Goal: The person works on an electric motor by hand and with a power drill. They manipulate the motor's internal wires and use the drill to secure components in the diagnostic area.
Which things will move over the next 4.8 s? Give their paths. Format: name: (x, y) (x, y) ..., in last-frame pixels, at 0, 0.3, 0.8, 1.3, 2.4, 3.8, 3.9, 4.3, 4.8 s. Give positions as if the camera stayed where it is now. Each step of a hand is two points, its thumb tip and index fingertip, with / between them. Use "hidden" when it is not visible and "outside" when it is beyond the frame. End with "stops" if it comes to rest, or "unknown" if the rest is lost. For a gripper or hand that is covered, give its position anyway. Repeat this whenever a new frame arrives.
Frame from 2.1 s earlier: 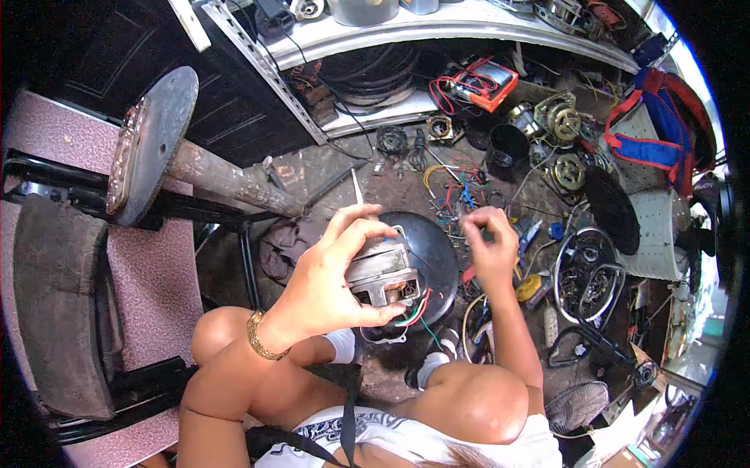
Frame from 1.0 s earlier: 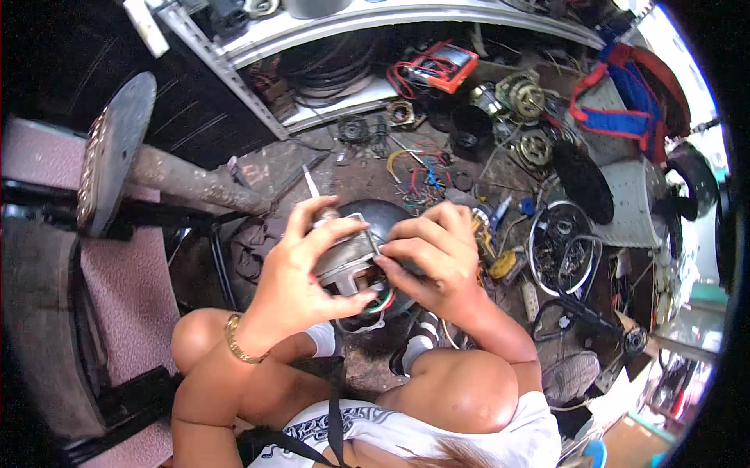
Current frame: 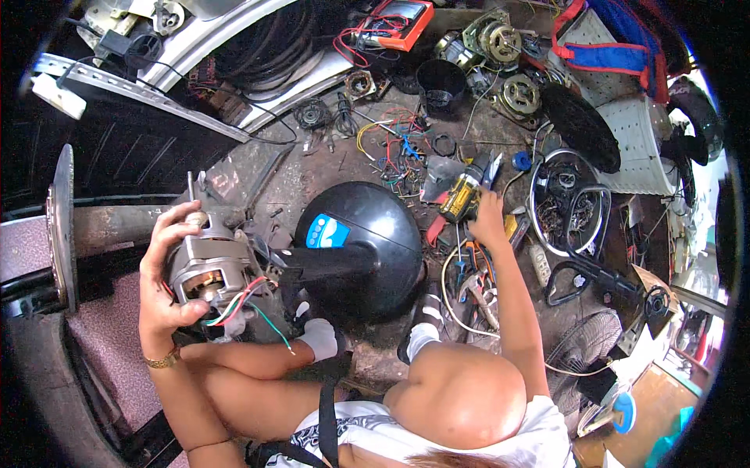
silver electric fan motor: (214, 269) (220, 268) (219, 266) (227, 263) (230, 265) (252, 273) (257, 283) (290, 292) (289, 290)
black fan stand with round base: (357, 250) (364, 249) (375, 248) (393, 251) (391, 242) (344, 260) (336, 265) (336, 279) (332, 300)
yellow and black cordless drill: (462, 195) (465, 193) (477, 275) (478, 282) stops
black stand with looped tube base: (592, 269) (592, 269) (592, 269) (592, 269) (605, 292) stops
round dark motor cover: (564, 180) (564, 180) (564, 180) (564, 180) (564, 180) (464, 173) (488, 162) (545, 123) hidden
left hand: (208, 308)/(197, 228) (222, 306)/(207, 223) (219, 308)/(206, 224) (225, 308)/(209, 219) (227, 311)/(209, 227) (268, 322)/(260, 245) (276, 324)/(267, 249) (307, 332)/(305, 260) (303, 329)/(304, 257)
right hand: (474, 218)/(483, 185) (473, 220)/(485, 178) (487, 299)/(487, 264) (517, 267)/(521, 238) (575, 280)/(588, 266) (483, 173)/(481, 162) (509, 168)/(501, 154) (574, 138)/(557, 127) unknown

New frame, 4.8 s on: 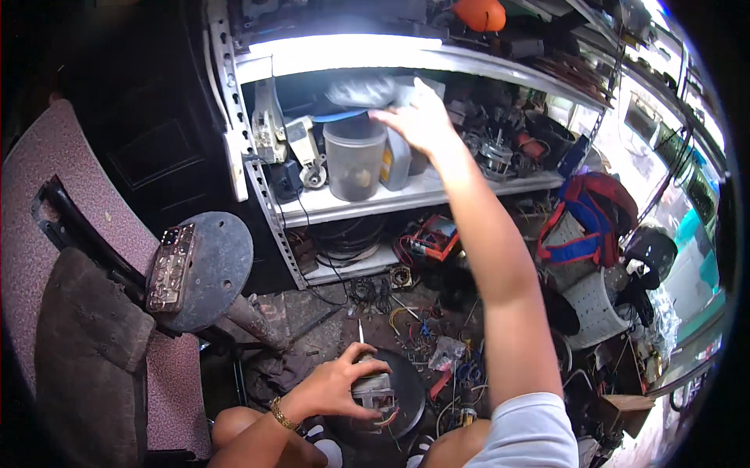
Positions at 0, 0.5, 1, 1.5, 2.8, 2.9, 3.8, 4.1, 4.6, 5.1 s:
silver electric fan motor: (373, 390) (368, 395) (361, 392) (368, 387) (386, 387) stops
black fan stand with round base: (401, 395) (420, 384) (427, 379) (432, 379) (426, 371) (425, 370) (398, 361) (400, 360) (405, 361) (408, 361)
long thin metal screw: hidden hidden hidden (548, 360) (506, 360) (469, 356) (404, 376) (405, 374) (416, 385) (408, 385)
left hand: (377, 413)/(387, 372) (364, 423)/(368, 378) (364, 421)/(350, 370) (374, 415)/(355, 365) (392, 413)/(381, 363) (400, 403)/(395, 357) stops
right hand: (382, 117)/(387, 96) (463, 368)/(460, 361) (571, 376)/(571, 374) (549, 360)/(550, 358) (505, 356)/(509, 357) (468, 361)/(475, 360) (416, 387)/(416, 376) (419, 382)/(418, 374) (426, 391)/(427, 382) (418, 393)/(421, 383)

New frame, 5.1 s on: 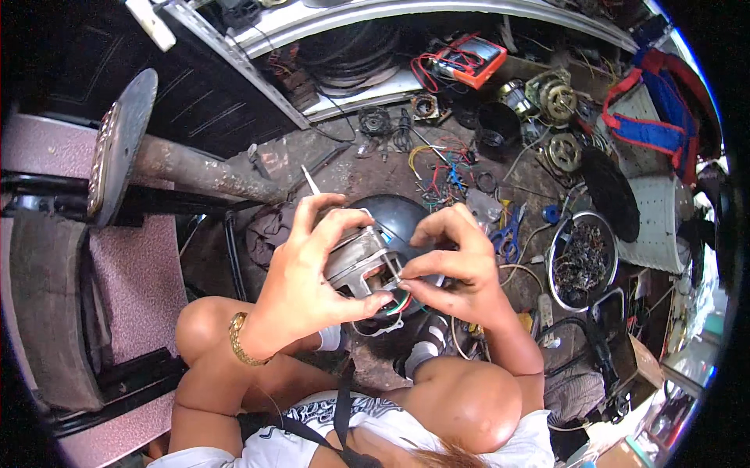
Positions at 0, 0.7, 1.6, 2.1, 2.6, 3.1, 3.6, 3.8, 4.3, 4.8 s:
silver electric fan motor: (360, 263) (357, 260) (347, 200) (359, 176) (368, 160) (371, 162) (372, 163) (374, 172) (373, 165) (376, 228)
black fan stand with round base: (396, 228) (426, 244) (368, 287) (361, 290) (362, 290) (358, 290) (357, 291) (355, 294) (367, 291) (415, 299)
yellow and black cordless drill: (482, 319) (482, 319) (487, 307) (536, 294) (527, 273) (514, 271) (518, 259) (517, 269) (525, 275) (485, 311)
long thin metal screw: (391, 269) (374, 249) hidden hidden hidden hidden hidden hidden hidden hidden
left hand: (380, 297)/(366, 221) (381, 302)/(365, 223) (369, 228)/(346, 166) (384, 200)/(353, 142) (397, 185)/(363, 126) (395, 186)/(365, 131) (394, 192)/(365, 137) (391, 199)/(368, 144) (392, 190)/(366, 132) (394, 255)/(370, 180)
right hand: (407, 284)/(410, 271) (379, 265)/(393, 252) (491, 325)/(501, 294) (514, 310)/(525, 299) (493, 291)/(496, 272) (485, 293)/(483, 275) (485, 289)/(485, 271) (492, 295)/(490, 280) (486, 299)/(489, 275) (488, 331)/(500, 311)

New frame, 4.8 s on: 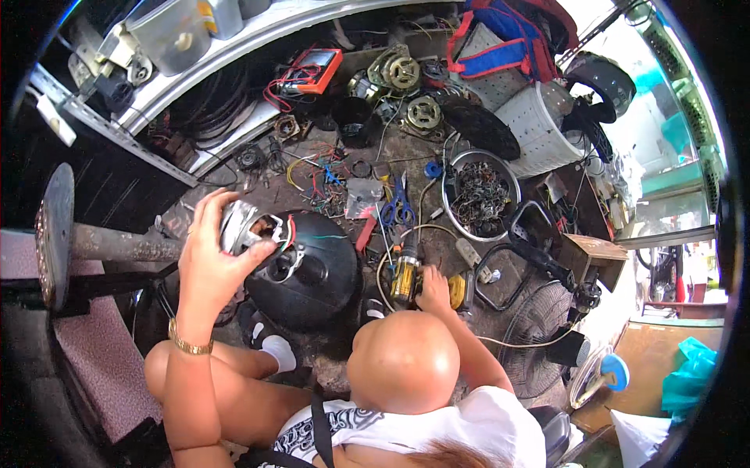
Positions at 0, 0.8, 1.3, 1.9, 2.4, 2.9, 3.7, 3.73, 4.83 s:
silver electric fan motor: (250, 230) (254, 261) (246, 246) (255, 244) (247, 252) (235, 259) (240, 255) (242, 254) hidden
black fan stand with round base: (305, 274) (328, 237) (330, 228) (315, 221) (298, 219) (288, 219) (278, 227) (279, 227) hidden
long thin metal screw: hidden hidden hidden hidden hidden hidden (327, 189) (329, 188) (266, 249)
left hand: (271, 245)/(233, 197) (266, 303)/(231, 236) (269, 291)/(218, 215) (263, 288)/(236, 205) (265, 294)/(216, 221) (254, 302)/(210, 226) (258, 294)/(212, 228) (259, 292)/(215, 225) unknown
right hand: (422, 293)/(422, 270) (439, 260)/(440, 251) (505, 163)/(507, 163) (453, 140)/(451, 138) (362, 217)/(361, 212) (349, 217)/(342, 212) (325, 198)/(327, 189) (330, 191)/(332, 186) (283, 250)/(267, 245)

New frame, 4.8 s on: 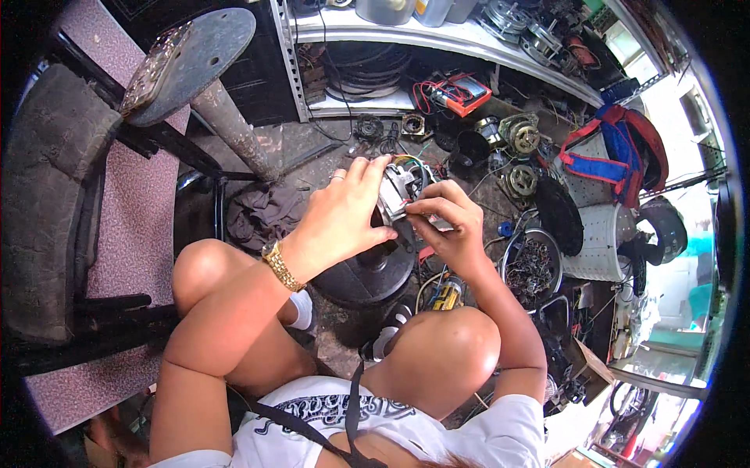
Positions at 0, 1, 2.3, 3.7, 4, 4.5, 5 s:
black fan stand with round base: hidden (371, 257) (389, 252) (410, 246) (398, 245) stops
yellow and black cordless drill: (446, 295) (446, 295) hidden (449, 298) (479, 292) (525, 234) (511, 228)
long thin metal screw: (404, 209) (425, 209) (407, 211) hidden hidden (410, 221) (386, 231)
right hand: (414, 219)/(413, 207) (432, 214)/(435, 207) (413, 213)/(416, 209) (443, 323)/(461, 291) (464, 309)/(479, 293) (521, 283)/(501, 236) (511, 278)/(484, 235)

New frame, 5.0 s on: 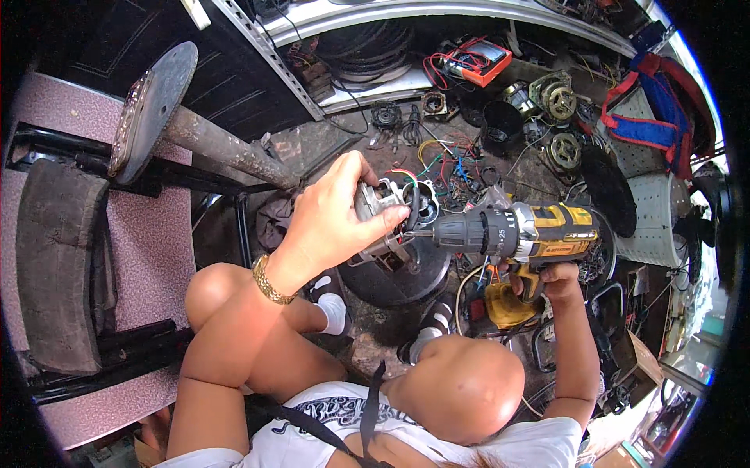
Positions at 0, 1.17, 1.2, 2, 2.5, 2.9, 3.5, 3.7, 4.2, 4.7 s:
silver electric fan motor: (387, 213) (385, 214) (382, 214) (375, 219) (368, 218) (308, 204) (259, 191) (241, 194) (279, 171) (295, 172)
black fan stand with round base: (395, 260) (395, 265) (395, 263) (438, 232) (439, 216) (426, 214) (415, 221) (410, 227) (415, 218) (388, 215)
yellow and black cordless drill: (534, 233) (537, 237) (545, 243) (505, 293) (506, 303) (506, 303) (506, 303) (506, 303) hidden hidden
left hand: (401, 213)/(365, 186) (402, 214)/(371, 184) (400, 215)/(368, 184) (369, 220)/(371, 208) (377, 269)/(362, 195) (317, 252)/(289, 183) (252, 217)/(230, 163) (230, 219)/(210, 158) (266, 198)/(245, 148) (304, 182)/(289, 137)
right hand: (547, 284)/(515, 230) (555, 281)/(541, 233) (559, 289)/(550, 238) (495, 316)/(515, 304) (478, 217)/(476, 199) (484, 226)/(485, 217) (454, 190)/(455, 187) (450, 193)/(453, 185) (471, 177)/(473, 175) (468, 172)/(473, 170)

